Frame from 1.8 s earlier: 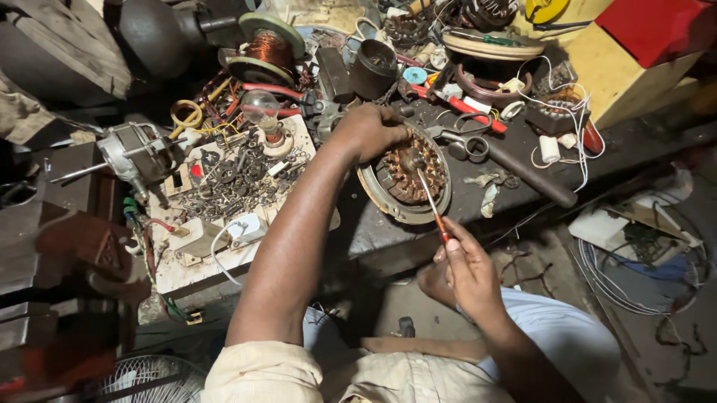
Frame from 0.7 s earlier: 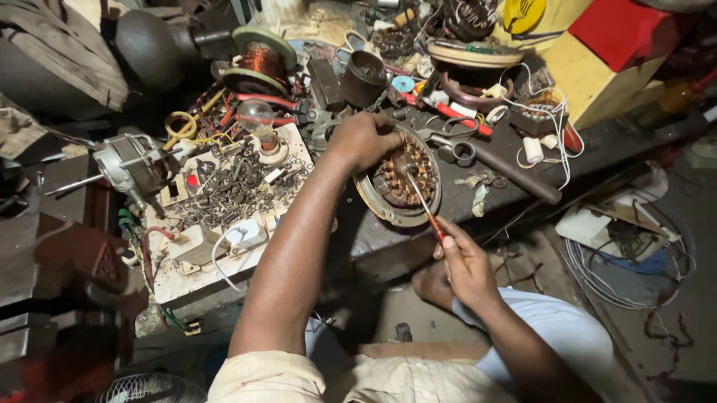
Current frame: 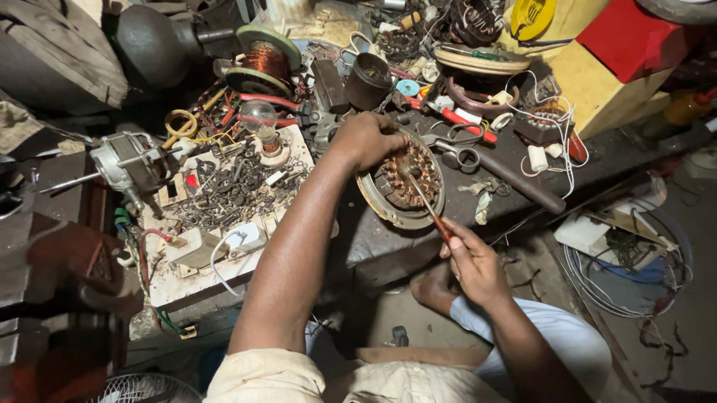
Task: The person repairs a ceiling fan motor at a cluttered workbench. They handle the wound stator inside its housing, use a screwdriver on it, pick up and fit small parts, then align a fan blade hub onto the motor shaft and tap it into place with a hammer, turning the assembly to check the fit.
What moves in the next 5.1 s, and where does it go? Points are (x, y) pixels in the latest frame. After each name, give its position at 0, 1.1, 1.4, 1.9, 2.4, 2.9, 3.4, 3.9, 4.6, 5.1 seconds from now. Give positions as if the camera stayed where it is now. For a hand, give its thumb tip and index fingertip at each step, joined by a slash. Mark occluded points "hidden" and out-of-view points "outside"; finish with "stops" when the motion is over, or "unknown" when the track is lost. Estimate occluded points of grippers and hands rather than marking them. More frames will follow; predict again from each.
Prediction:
red-handled screwdriver: (432, 214) (428, 215) (429, 217) (443, 215) (446, 218) (472, 116) (446, 95) stops
small metal coil spring: hidden hidden hidden hidden hidden hidden hidden (467, 193) (480, 227) (456, 255)
left hand: (404, 143)/(393, 128) (403, 143)/(395, 131) (403, 144)/(395, 135) (400, 142)/(392, 131) (401, 150)/(392, 134) (406, 158)/(393, 136) (412, 167)/(400, 138) (414, 156)/(405, 133) (405, 163)/(394, 139) (448, 277)/(443, 250)
right hand: (454, 244)/(445, 223) (444, 245)/(439, 224) (442, 245)/(442, 224) (458, 247)/(455, 225) (460, 248)/(463, 224) (486, 143)/(502, 120) (419, 202)/(420, 181) (467, 203)/(468, 184) (482, 239)/(488, 219) (459, 269)/(484, 236)

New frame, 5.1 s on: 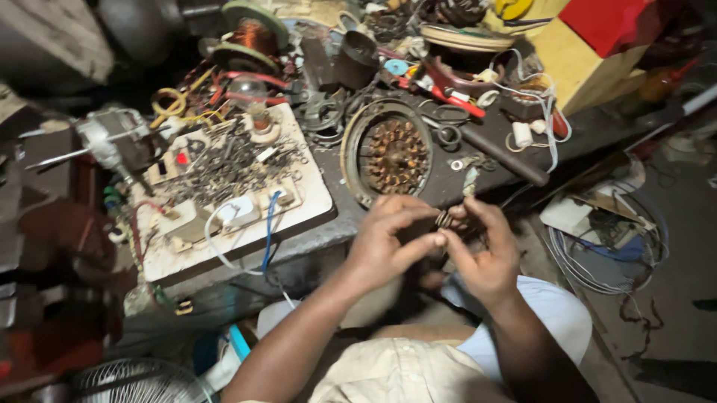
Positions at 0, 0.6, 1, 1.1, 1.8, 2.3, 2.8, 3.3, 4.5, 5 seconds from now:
small metal coil spring: (444, 219) (386, 230) hidden hidden hidden hidden hidden hidden hidden hidden
small ball bearing: (488, 165) (488, 165) (488, 165) (488, 165) (488, 165) (488, 165) hidden hidden hidden (500, 175)
left hand: (436, 238)/(431, 213) (389, 244)/(384, 230) (201, 113)/(200, 110) (194, 110)/(194, 105) (218, 109)/(206, 90) (398, 229)/(388, 189) (380, 251)/(370, 225) (394, 227)/(377, 196) (389, 226)/(373, 201) (386, 223)/(371, 197)
right hand: (446, 235)/(469, 201) (416, 253)/(437, 218) (438, 216)/(465, 183) (438, 219)/(464, 185) (451, 232)/(472, 201) (489, 200)/(505, 176) (454, 169)/(462, 159) (460, 148)/(468, 142) (495, 176)/(486, 138) (491, 185)/(513, 151)

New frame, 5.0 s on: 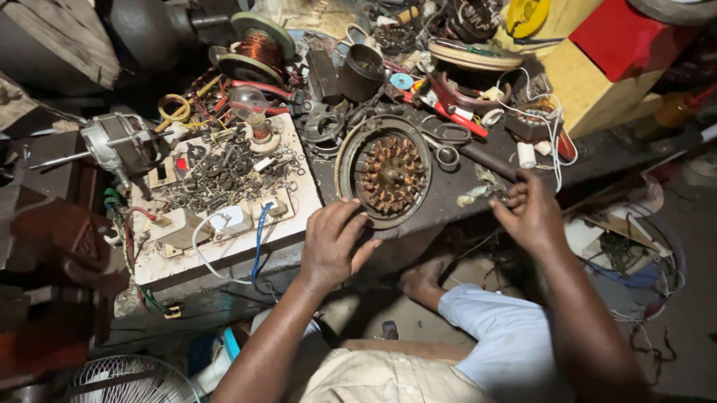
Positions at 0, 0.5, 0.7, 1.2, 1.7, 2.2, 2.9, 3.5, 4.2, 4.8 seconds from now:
small ball bearing: (501, 197) (509, 198) (501, 206) (402, 275) (394, 274) (392, 283) (404, 284) (404, 284) (395, 277) (411, 292)
left hand: (377, 241)/(363, 215) (397, 278)/(385, 248) (417, 290)/(409, 257) (403, 283)/(396, 250) (395, 275)/(387, 247) (395, 284)/(392, 254) (403, 284)/(398, 257) (406, 286)/(397, 258) (401, 287)/(388, 258) (408, 294)/(401, 267)
right hand: (492, 206)/(516, 173) (500, 203)/(527, 170) (487, 214)/(524, 171) (406, 289)/(407, 253) (398, 290)/(405, 260) (399, 300)/(397, 268) (396, 293)/(403, 260) (401, 301)/(411, 263) (409, 292)/(403, 272) (415, 307)/(421, 281)

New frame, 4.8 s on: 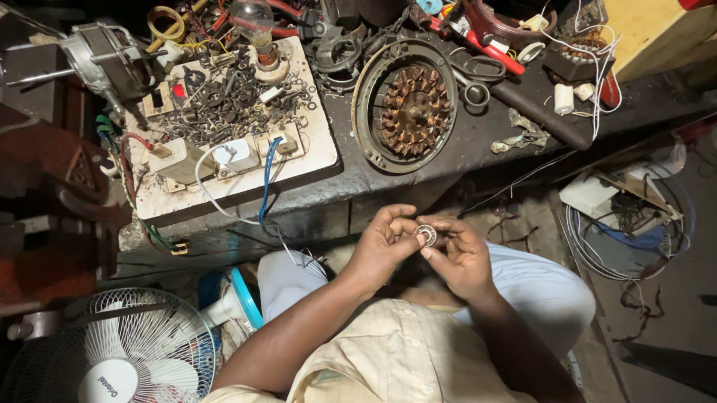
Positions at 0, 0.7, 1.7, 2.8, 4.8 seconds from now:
small ball bearing: (425, 236) (407, 241) (409, 239) (417, 238) hidden
left hand: (421, 238)/(414, 211) (403, 243)/(398, 219) (413, 238)/(405, 213) (415, 240)/(409, 214) unknown
right hand: (426, 252)/(435, 226) (404, 265)/(415, 222) (414, 254)/(414, 221) (419, 253)/(423, 218) (401, 207)/(407, 177)

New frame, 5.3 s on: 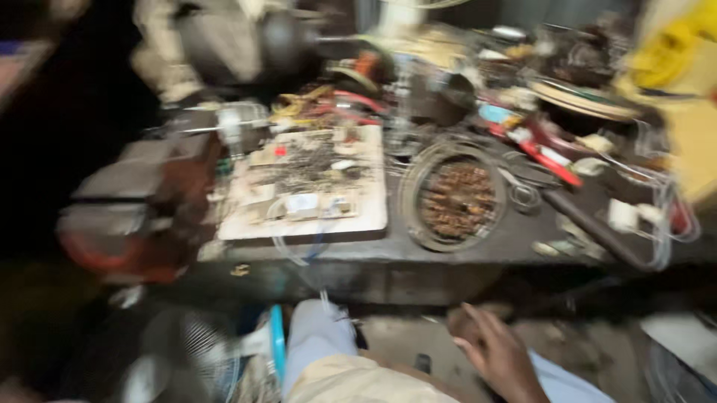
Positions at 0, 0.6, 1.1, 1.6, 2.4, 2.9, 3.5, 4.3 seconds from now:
cream round motor cover: (583, 101) (583, 101) (583, 101) (583, 101) (582, 79) (561, 104) stops
reddish-brown ring: (569, 134) (569, 134) (569, 134) (569, 134) (569, 134) (594, 124) (580, 173) (573, 184)
green-handled screwdriver: (592, 101) (592, 101) (592, 101) (592, 101) (592, 101) (592, 101) (592, 101) (573, 103)
right hand: (460, 343)/(470, 305) (448, 361)/(456, 326) (487, 367)/(494, 340) (571, 173)/(578, 155) (605, 101)/(614, 91) (626, 180)/(640, 170) (566, 215)/(582, 194) (572, 98)/(569, 90)

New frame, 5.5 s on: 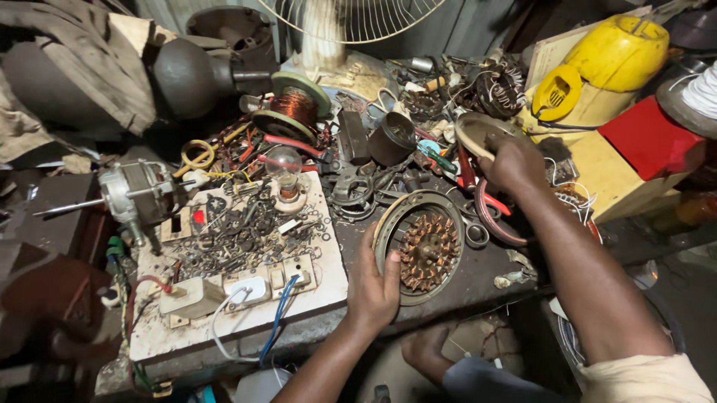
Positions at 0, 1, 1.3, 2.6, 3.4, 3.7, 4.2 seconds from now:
copper-wound stator in round housing: (419, 247) (420, 207) (412, 251) (407, 241) (423, 275) (426, 286) (428, 291)
cream round motor cover: (491, 138) (572, 324) (530, 325) (573, 304) (466, 226) (447, 244) (432, 254)
left hand: (394, 254)/(372, 224) (372, 217)/(387, 204) (371, 251)/(386, 247) (422, 217)/(408, 202) (431, 271)/(420, 244) (437, 287)/(427, 252) (425, 277)/(397, 247)
right hand: (483, 160)/(490, 138) (651, 323)/(637, 293) (582, 318)/(590, 286) (616, 280)/(629, 271) (496, 218)/(500, 203) (466, 236)/(468, 219) (476, 263)/(468, 235)

